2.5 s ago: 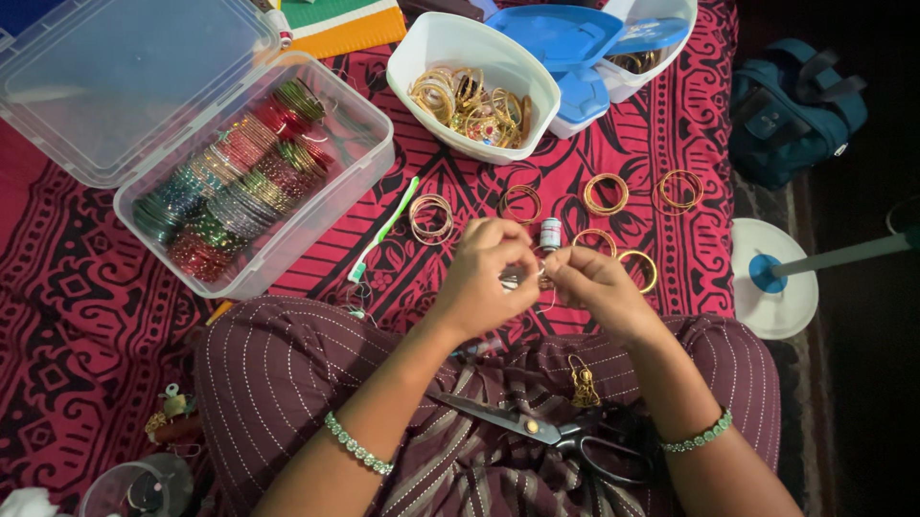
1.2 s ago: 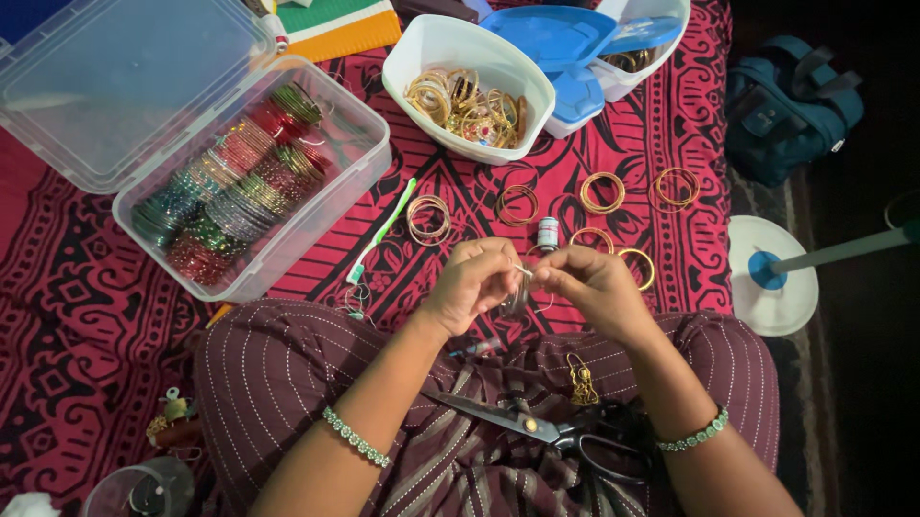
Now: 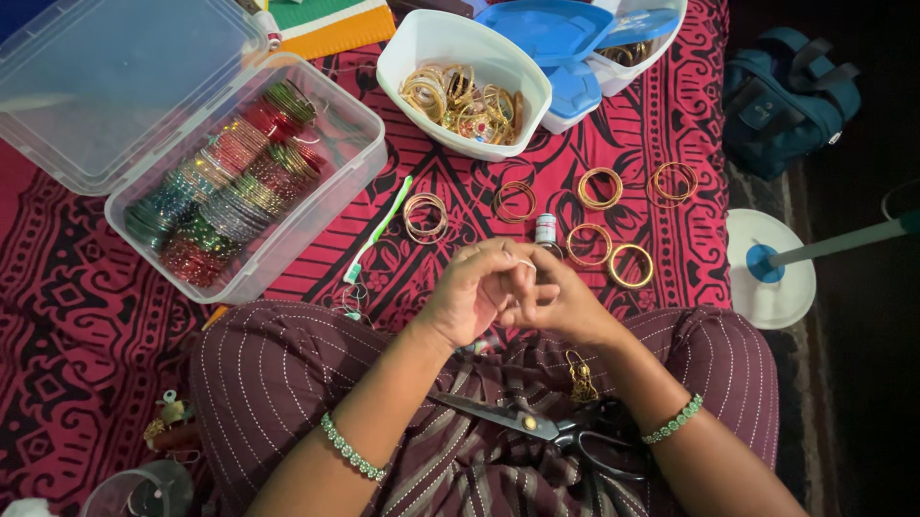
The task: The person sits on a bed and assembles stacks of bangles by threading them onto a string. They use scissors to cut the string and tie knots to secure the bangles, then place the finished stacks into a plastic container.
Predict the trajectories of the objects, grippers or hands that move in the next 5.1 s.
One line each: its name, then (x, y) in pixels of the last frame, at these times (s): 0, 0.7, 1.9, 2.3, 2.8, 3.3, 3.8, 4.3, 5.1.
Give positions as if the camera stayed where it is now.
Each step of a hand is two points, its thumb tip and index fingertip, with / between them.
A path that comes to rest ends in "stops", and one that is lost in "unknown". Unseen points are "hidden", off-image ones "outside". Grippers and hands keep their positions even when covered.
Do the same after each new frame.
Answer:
left hand: (506, 253)/(511, 275) (504, 265)/(506, 289) (489, 253)/(482, 277) (491, 255)/(485, 277) (514, 278)/(509, 298) (513, 290)/(504, 282) (517, 290)/(514, 281) (522, 280)/(516, 262) (526, 277)/(525, 269)
right hand: (506, 321)/(502, 251) (539, 292)/(533, 279) (529, 302)/(525, 281) (529, 287)/(535, 279) (535, 269)/(524, 279) (526, 280)/(518, 279) (525, 287)/(519, 285) (544, 268)/(534, 270) (544, 276)/(550, 272)

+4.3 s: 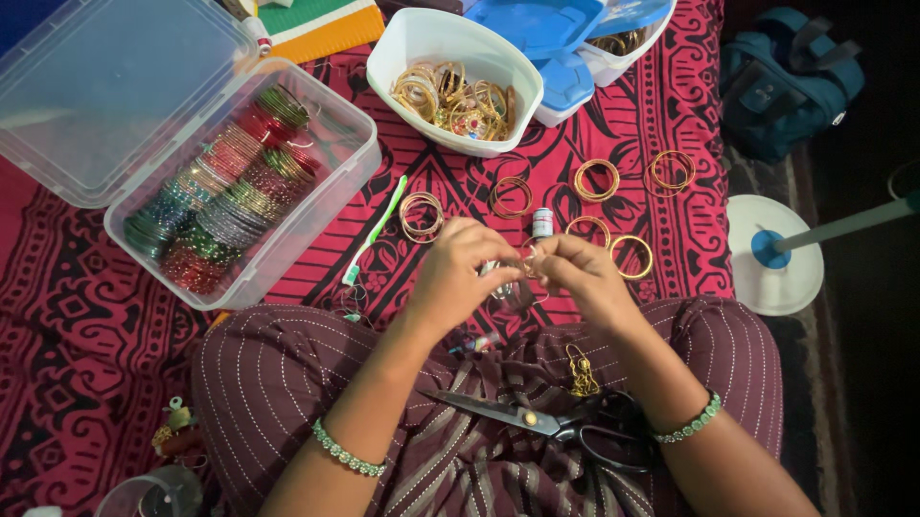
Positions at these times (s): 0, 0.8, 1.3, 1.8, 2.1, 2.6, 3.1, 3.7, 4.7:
silver-green bangle stack with white string: (510, 290) (507, 291) (510, 292) (503, 268) (490, 269) (491, 275) (500, 277) (504, 285) (512, 281)
left hand: (520, 275)/(513, 257) (525, 272)/(523, 263) (534, 272)/(531, 262) (494, 239)/(487, 232) (490, 226)/(480, 220) (489, 220)/(489, 223) (478, 222)/(481, 225) (505, 241)/(507, 244) (513, 250)/(513, 253)
right hand: (543, 262)/(533, 264) (543, 270)/(549, 266) (552, 267)/(544, 268) (547, 266)/(542, 271) (526, 276)/(518, 277) (527, 271)/(516, 275) (540, 280)/(532, 279) (526, 270)/(518, 266) (533, 267)/(531, 279)

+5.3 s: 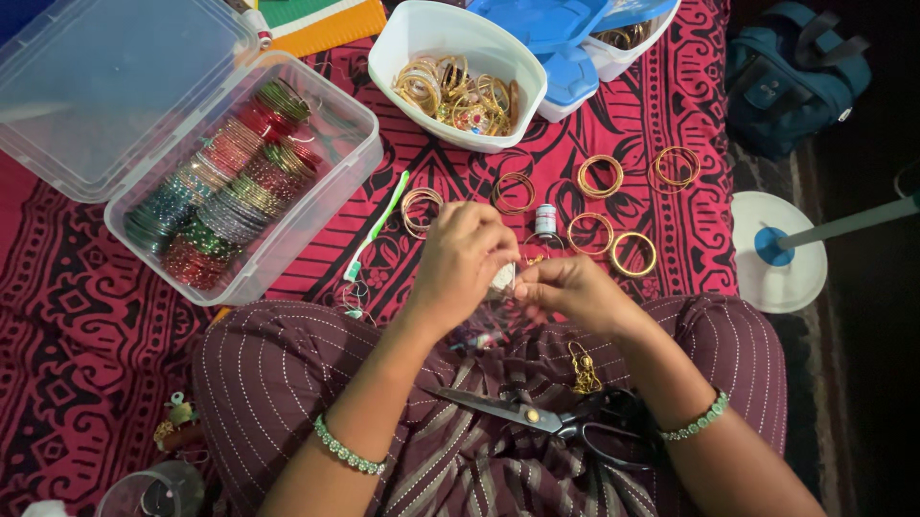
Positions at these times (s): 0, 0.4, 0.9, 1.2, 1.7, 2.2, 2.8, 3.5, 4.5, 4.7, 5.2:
silver-green bangle stack with white string: (500, 304) (515, 275) (527, 286) (532, 283) (525, 285) (527, 283) (530, 274) (530, 259) (539, 275) (539, 278) (547, 252)
left hand: (514, 254)/(508, 248) (525, 262)/(500, 227) (532, 278)/(530, 269) (530, 274)/(524, 266) (535, 270)/(529, 259) (522, 256)/(520, 252) (523, 268)/(521, 260) (525, 251)/(521, 224) (531, 265)/(549, 247) (548, 273)/(565, 248) (535, 282)/(531, 267)
right hand: (521, 288)/(516, 294) (542, 262)/(537, 264) (554, 264)/(548, 273) (547, 269)/(546, 261) (550, 260)/(540, 266) (545, 259)/(539, 265) (549, 255)/(542, 263) (530, 283)/(530, 220) (520, 327)/(502, 264) (529, 319)/(506, 255) (525, 292)/(530, 218)

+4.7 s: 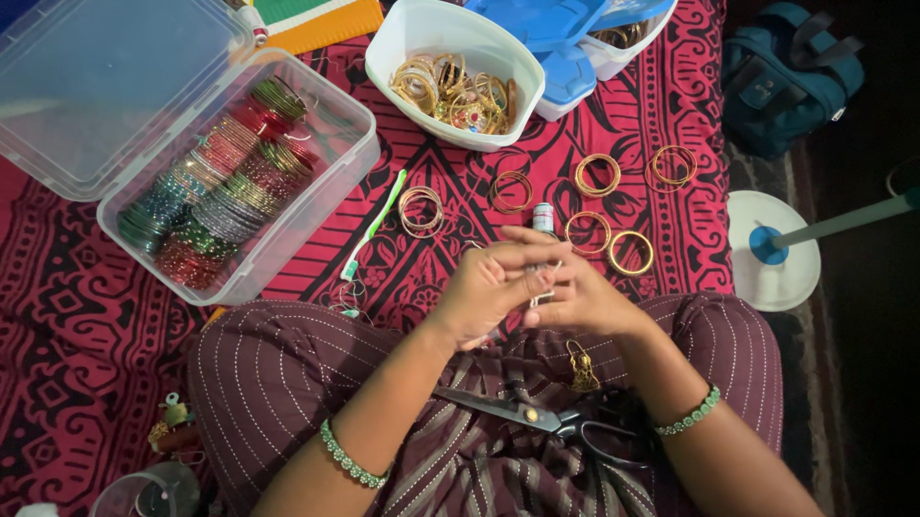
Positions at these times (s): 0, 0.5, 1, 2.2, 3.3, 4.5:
silver-green bangle stack with white string: (540, 279) (549, 252) (554, 262) (552, 261) (540, 286) (532, 290)
left hand: (549, 274)/(567, 249) (536, 282)/(532, 268) (547, 284)/(555, 281) (532, 287)/(535, 286) (545, 282)/(558, 287) (552, 312)/(562, 245)
right hand: (530, 320)/(507, 255) (526, 292)/(531, 218) (541, 314)/(529, 227) (527, 312)/(527, 228) (523, 339)/(509, 225) (565, 311)/(522, 248)

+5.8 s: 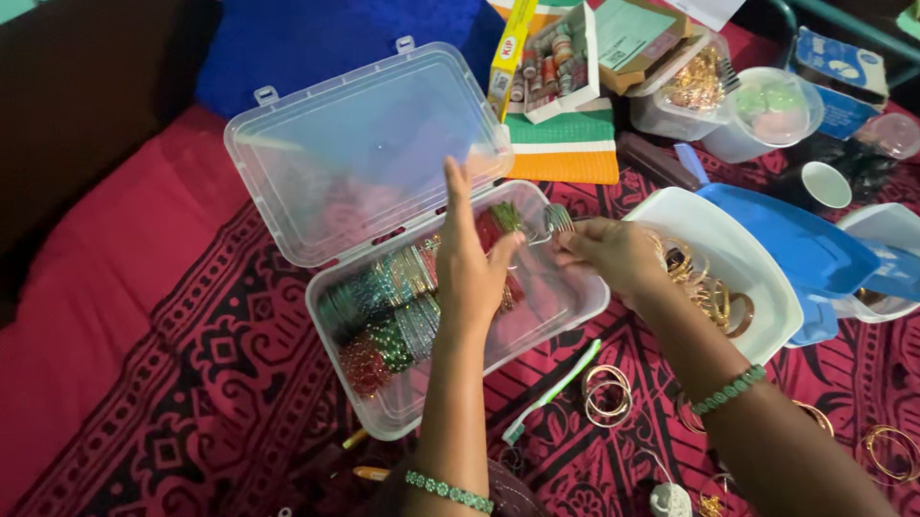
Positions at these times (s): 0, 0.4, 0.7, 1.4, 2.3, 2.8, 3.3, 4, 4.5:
silver-green bangle stack with white string: (552, 224) (529, 229) (525, 229) (517, 228) stops
small blue and pink tube: outside outside outside outside outside outside outside outside (619, 490)
left hand: (521, 236)/(442, 164) (468, 209)/(414, 178) (493, 248)/(489, 234) (517, 318)/(533, 310) (536, 306)/(537, 300) (598, 367)/(598, 342) (597, 375)/(599, 347) outside (613, 445)/(597, 425)
right hand: (566, 236)/(555, 237) (535, 225)/(536, 227) (531, 229)/(524, 235) (525, 232)/(517, 231) (631, 316)/(622, 297) outside outside outside outside

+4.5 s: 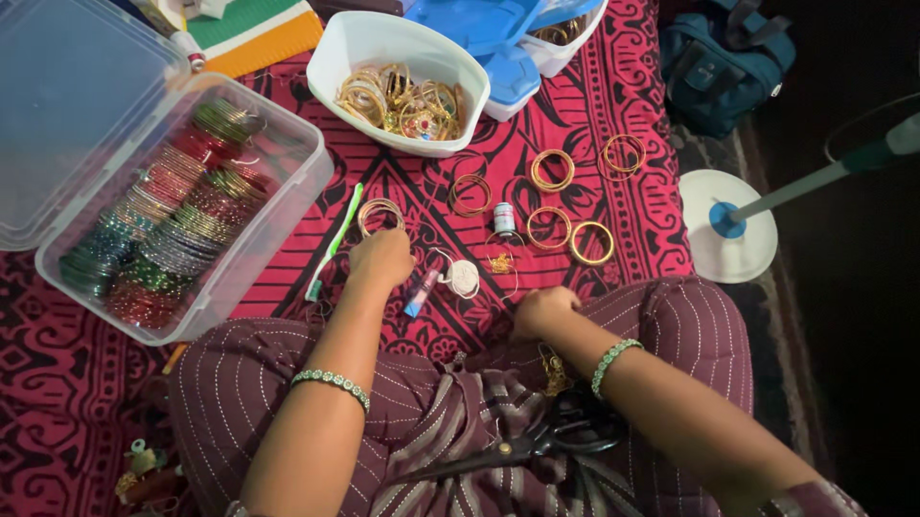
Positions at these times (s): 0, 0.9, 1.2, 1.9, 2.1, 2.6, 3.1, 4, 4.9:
set of thin dark-gold bangles: (470, 194) (477, 206) (466, 212) (487, 268) (465, 270) (421, 241) (477, 224) (491, 267) (493, 250)
set of thin gold bangles: (622, 154) (622, 154) (634, 163) (549, 224) (543, 249) (611, 227) (619, 206) (550, 241) (504, 244)
left hand: (414, 261)/(401, 252) (476, 219)/(495, 196) (475, 194)/(462, 172) (429, 210)/(511, 206) (429, 230)/(493, 211) (409, 217)/(431, 193) (496, 231)/(497, 217) (481, 232)/(509, 219) (440, 199)/(521, 198)
right hand: (518, 338)/(534, 316) (621, 188)/(632, 164) (627, 178)/(632, 184) (545, 251)/(527, 243) (552, 264)/(535, 259) (603, 238)/(604, 240) (607, 210)/(604, 220) (552, 263)/(539, 256) (532, 310)/(526, 250)

